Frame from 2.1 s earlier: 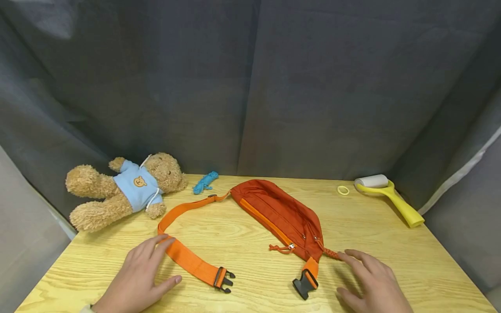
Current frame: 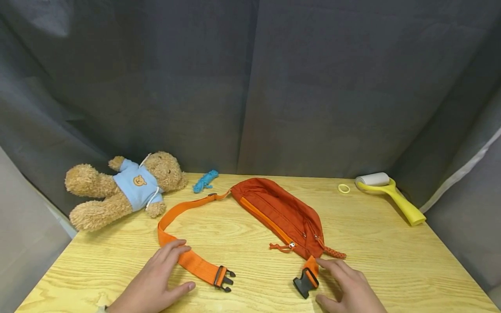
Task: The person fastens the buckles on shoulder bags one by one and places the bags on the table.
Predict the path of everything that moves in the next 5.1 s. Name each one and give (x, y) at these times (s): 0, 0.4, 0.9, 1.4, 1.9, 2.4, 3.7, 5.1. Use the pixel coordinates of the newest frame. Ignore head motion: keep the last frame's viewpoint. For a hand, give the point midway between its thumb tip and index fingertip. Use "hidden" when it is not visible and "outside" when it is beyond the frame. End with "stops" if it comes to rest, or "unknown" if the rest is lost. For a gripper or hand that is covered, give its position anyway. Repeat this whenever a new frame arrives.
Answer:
left hand: (204, 261) (210, 266) (219, 268) (224, 271) (229, 278) (232, 281) (234, 279) (235, 275)
right hand: (318, 275) (314, 276) (313, 274) (310, 275) (309, 273) (308, 275) (302, 274) (295, 275)

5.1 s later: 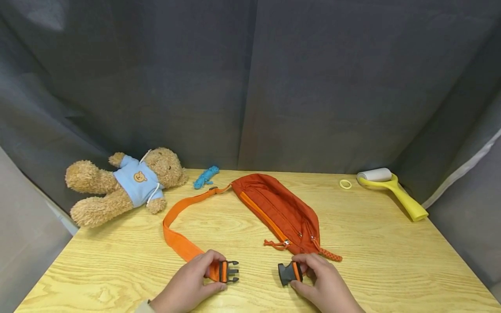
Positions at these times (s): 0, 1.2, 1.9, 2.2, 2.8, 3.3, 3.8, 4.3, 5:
left hand: (236, 271) (243, 269) (246, 271) (247, 271) (249, 272) (249, 272) (251, 273) (254, 273) (257, 275)
right hand: (296, 271) (290, 270) (287, 269) (285, 270) (284, 271) (282, 272) stops

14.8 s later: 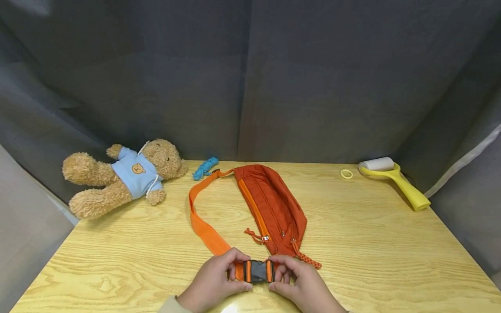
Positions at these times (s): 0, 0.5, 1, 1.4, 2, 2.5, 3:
left hand: (260, 271) (259, 271) (260, 270) (260, 270) (253, 261) (250, 257) (248, 256)
right hand: (274, 270) (275, 269) (275, 269) (277, 269) (285, 267) (290, 264) (290, 260)

